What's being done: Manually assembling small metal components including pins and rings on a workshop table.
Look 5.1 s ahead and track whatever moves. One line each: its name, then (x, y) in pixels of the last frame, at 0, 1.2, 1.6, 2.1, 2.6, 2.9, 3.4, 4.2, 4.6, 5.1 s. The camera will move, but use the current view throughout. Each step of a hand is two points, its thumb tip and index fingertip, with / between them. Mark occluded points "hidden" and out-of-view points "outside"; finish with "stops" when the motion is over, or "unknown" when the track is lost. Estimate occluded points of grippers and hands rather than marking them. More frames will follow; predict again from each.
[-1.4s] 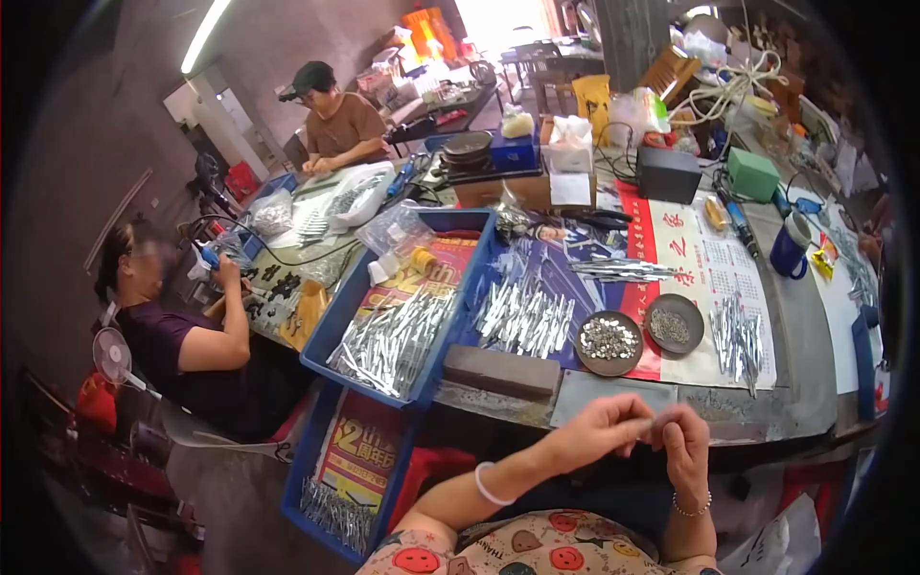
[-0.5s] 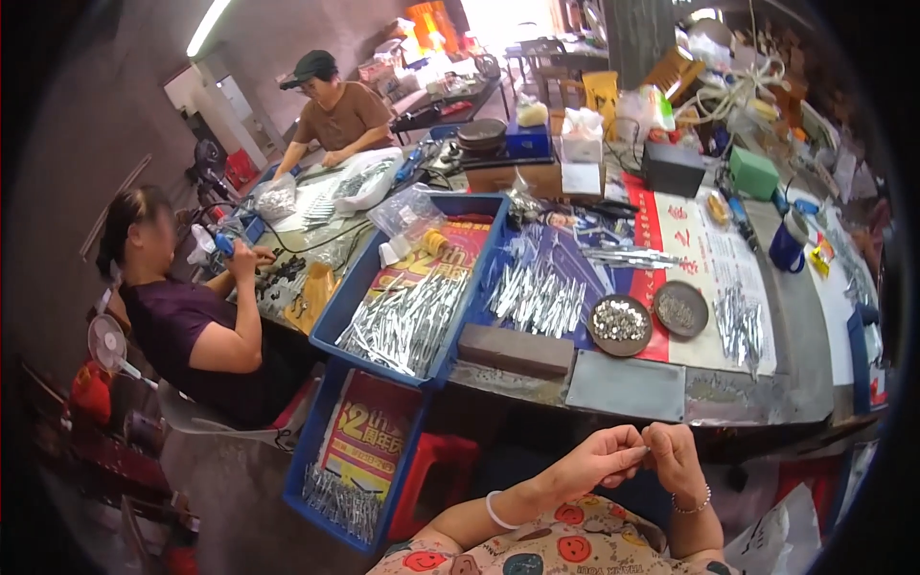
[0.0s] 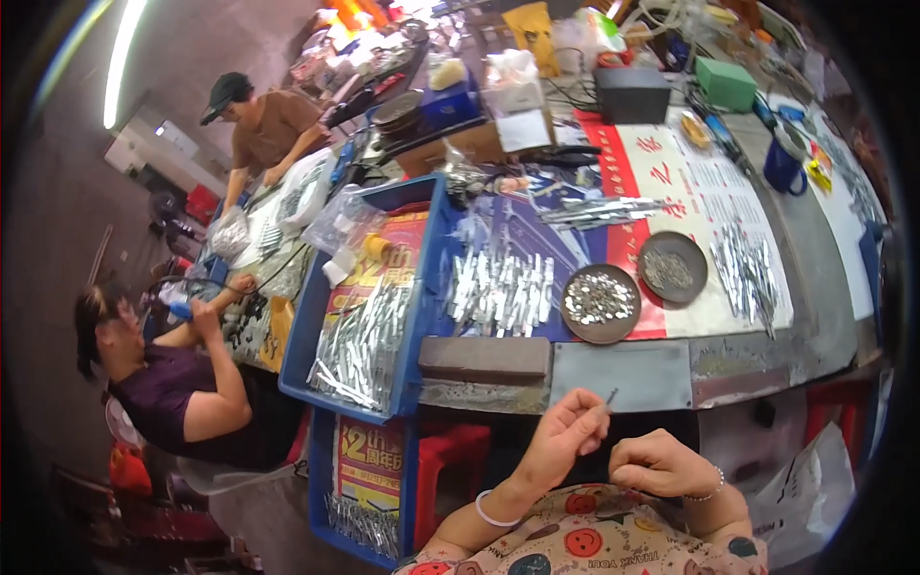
slim silver metal strip: (609, 400) (610, 425) (646, 416) (672, 433) (671, 447) (638, 428) (605, 402) (601, 380) (613, 379) (616, 379)
left hand: (597, 410)/(602, 411) (602, 434)/(603, 434) (637, 423)/(642, 422) (666, 438)/(666, 440) (661, 453)/(658, 456) (628, 433)/(630, 433) (596, 409)/(599, 410) (592, 391)/(597, 389) (604, 391)/(608, 389) (605, 391)/(610, 390)
right hand: (616, 477)/(623, 481) outside outside (662, 403)/(664, 395) (671, 403)/(671, 391) (679, 459)/(671, 437) (663, 335)/(659, 325) (676, 269)/(680, 265) (678, 253)/(681, 249) (676, 250)/(675, 246)

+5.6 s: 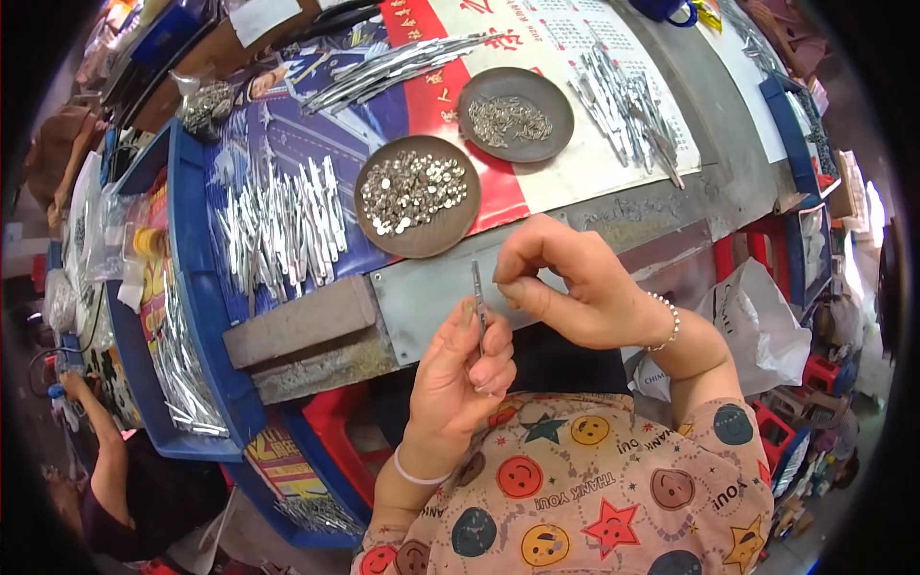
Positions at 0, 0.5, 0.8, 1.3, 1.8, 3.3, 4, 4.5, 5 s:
slim silver metal strip: (479, 292) (486, 300) (473, 295) (501, 315) (486, 312) (521, 373) (487, 357) (458, 357) (445, 348)
tiny metal pin: (497, 283) (492, 310) hidden hidden hidden hidden hidden hidden hidden
left hand: (460, 312)/(479, 309) (466, 317)/(493, 313) (467, 324)/(475, 336) (491, 332)/(500, 343) (485, 346)/(498, 338) (515, 390)/(522, 372) (480, 384)/(484, 361) (453, 381)/(458, 361) (443, 370)/(448, 351)
right hand: (511, 287)/(510, 275) (504, 307)/(504, 297) (496, 347)/(497, 331) (515, 341)/(526, 338) (494, 343)/(499, 329) (525, 351)/(537, 347) (495, 324)/(511, 296) (457, 240)/(439, 219) (460, 261)/(447, 242)

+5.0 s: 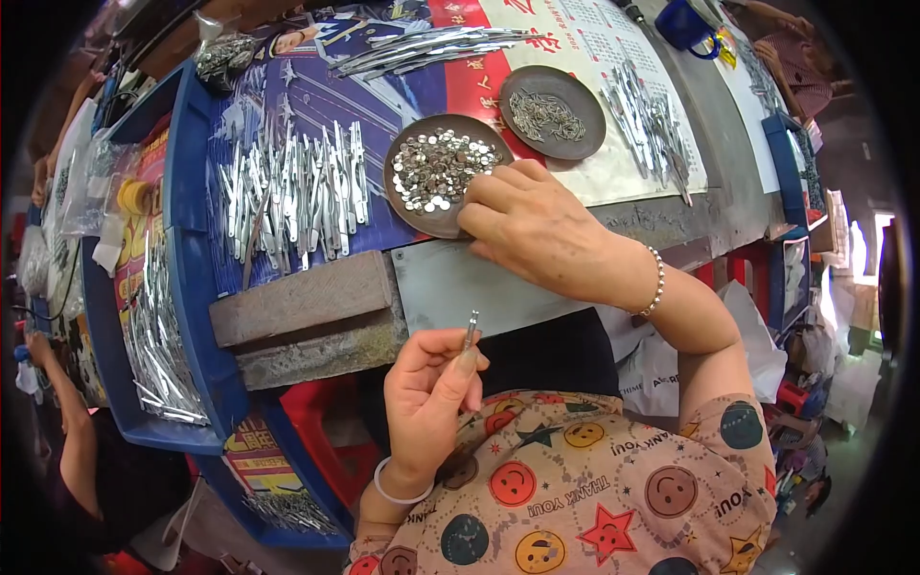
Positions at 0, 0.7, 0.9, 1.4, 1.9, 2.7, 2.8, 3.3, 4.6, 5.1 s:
slim silver metal strip: (470, 333) (496, 327) (504, 329) (507, 344) (521, 345) (556, 341) (551, 347) (540, 352) (534, 358) (555, 355)
left hand: (468, 358)/(472, 337) (495, 359)/(493, 327) (503, 360)/(499, 330) (513, 370)/(504, 352) (521, 379)/(513, 358) (551, 379)/(550, 358) (549, 377)/(547, 357) (542, 373)/(539, 365) (526, 382)/(517, 364) (548, 391)/(536, 360)
right hand: (487, 245)/(479, 223) (514, 353)/(518, 344) (516, 350)/(526, 341) (522, 359)/(522, 343) (526, 360)/(541, 352) (550, 359)/(562, 351) (539, 367)/(557, 355) (554, 335)/(600, 267) (550, 370)/(552, 361) (556, 361)/(566, 355)

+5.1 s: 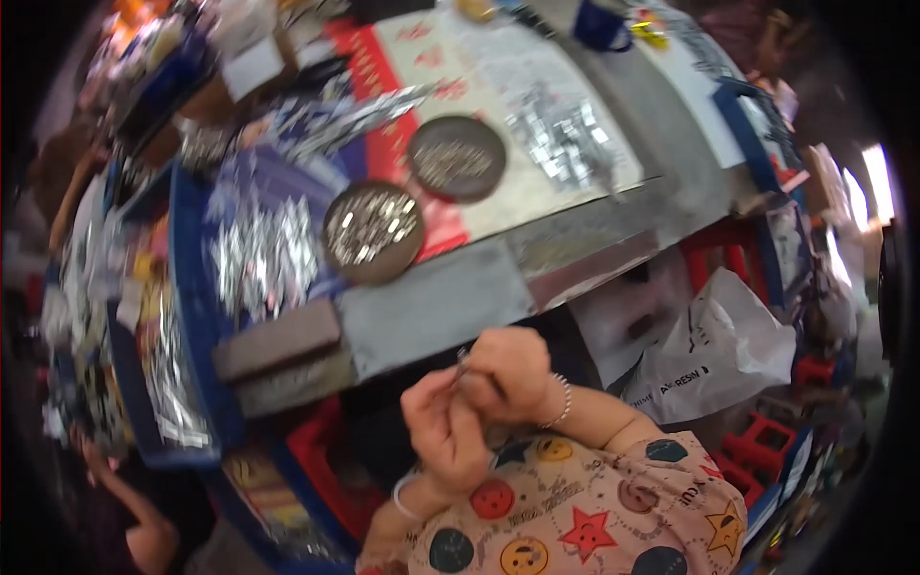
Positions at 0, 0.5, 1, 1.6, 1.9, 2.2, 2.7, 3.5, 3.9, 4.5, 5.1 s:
slim silver metal strip: (460, 368) (459, 365) (453, 368) (474, 400) (463, 383) (446, 349) hidden hidden hidden hidden hidden
left hand: (462, 401)/(442, 373) (457, 398)/(443, 378) (451, 401)/(437, 379) (460, 406)/(484, 404) (452, 383)/(472, 384) (427, 368)/(447, 364) (257, 260)/(252, 255) (335, 152)/(332, 151) (361, 148)/(353, 149) (414, 244)/(416, 234) (458, 413)/(467, 404)
right hand: (463, 373)/(468, 367) (446, 374)/(462, 371) (442, 379)/(458, 375) (471, 371)/(486, 383) (455, 351)/(463, 367) (472, 339)/(484, 341) (479, 314)/(486, 311) (477, 341)/(487, 330) (496, 314)/(500, 320) (508, 277)/(505, 282) (475, 380)/(472, 380)

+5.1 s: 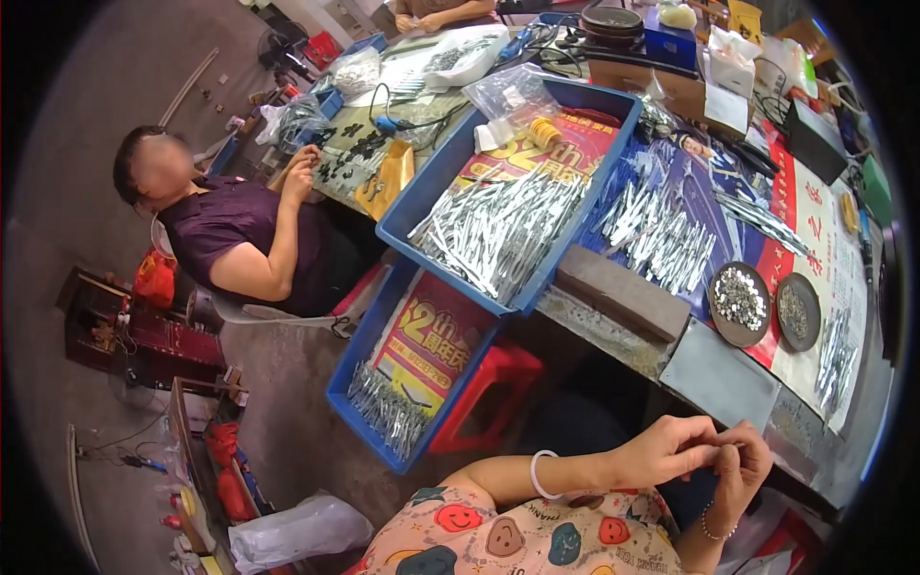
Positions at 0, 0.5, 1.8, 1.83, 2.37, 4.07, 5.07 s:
slim silver metal strip: (719, 444) (689, 443) (710, 451) (711, 450) (712, 454) hidden (744, 464)
left hand: (714, 452)/(715, 453) (677, 448)/(684, 450) (702, 455)/(703, 460) (703, 455)/(704, 460) (702, 457)/(703, 461) outside (735, 480)/(747, 462)
right hand: (727, 444)/(723, 443) (756, 397)/(760, 376) (811, 304)/(816, 305) (812, 303)/(817, 304) (814, 308)/(819, 314) unknown

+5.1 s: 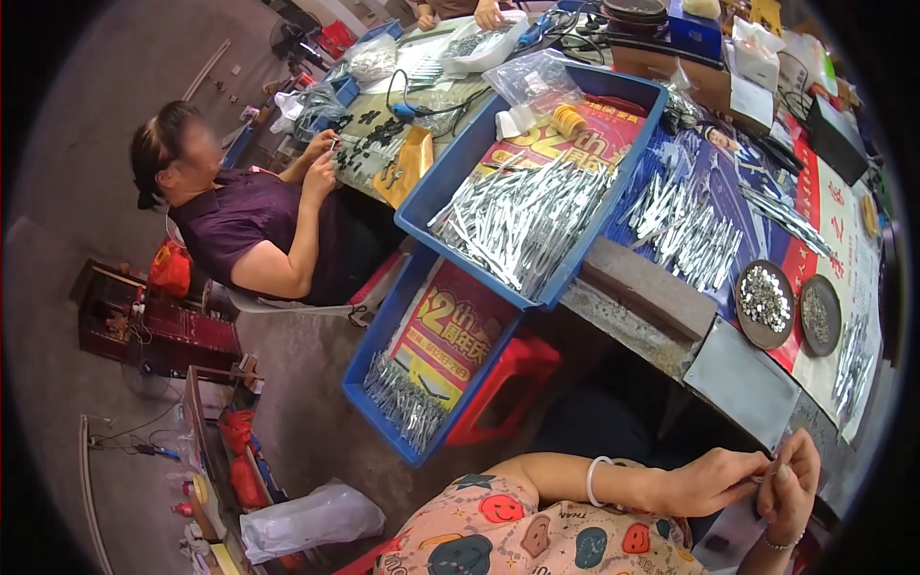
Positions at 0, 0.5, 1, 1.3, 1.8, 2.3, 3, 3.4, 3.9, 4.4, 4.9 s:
slim silver metal strip: (762, 476) (756, 453) (721, 396) (720, 409) (727, 407) (742, 414) (742, 452) (745, 450) (744, 449) (747, 461) (751, 474)
left hand: (752, 491)/(765, 474) (746, 457)/(750, 460) (707, 396)/(715, 410) (709, 401)/(719, 414) (717, 406)/(713, 414) (731, 419)/(723, 428) (735, 453)/(726, 459) (741, 449)/(733, 455) (741, 454)/(732, 458) (741, 466)/(732, 469) (738, 483)/(728, 483)
right hand: (785, 462)/(788, 461) (799, 444)/(796, 451) (731, 425)/(733, 422) (731, 427)/(733, 425) (730, 415)/(735, 415) (742, 423)/(747, 426) (743, 452)/(749, 458) (747, 448)/(747, 455) (743, 454)/(747, 458) (747, 464)/(751, 462) (743, 480)/(746, 472)

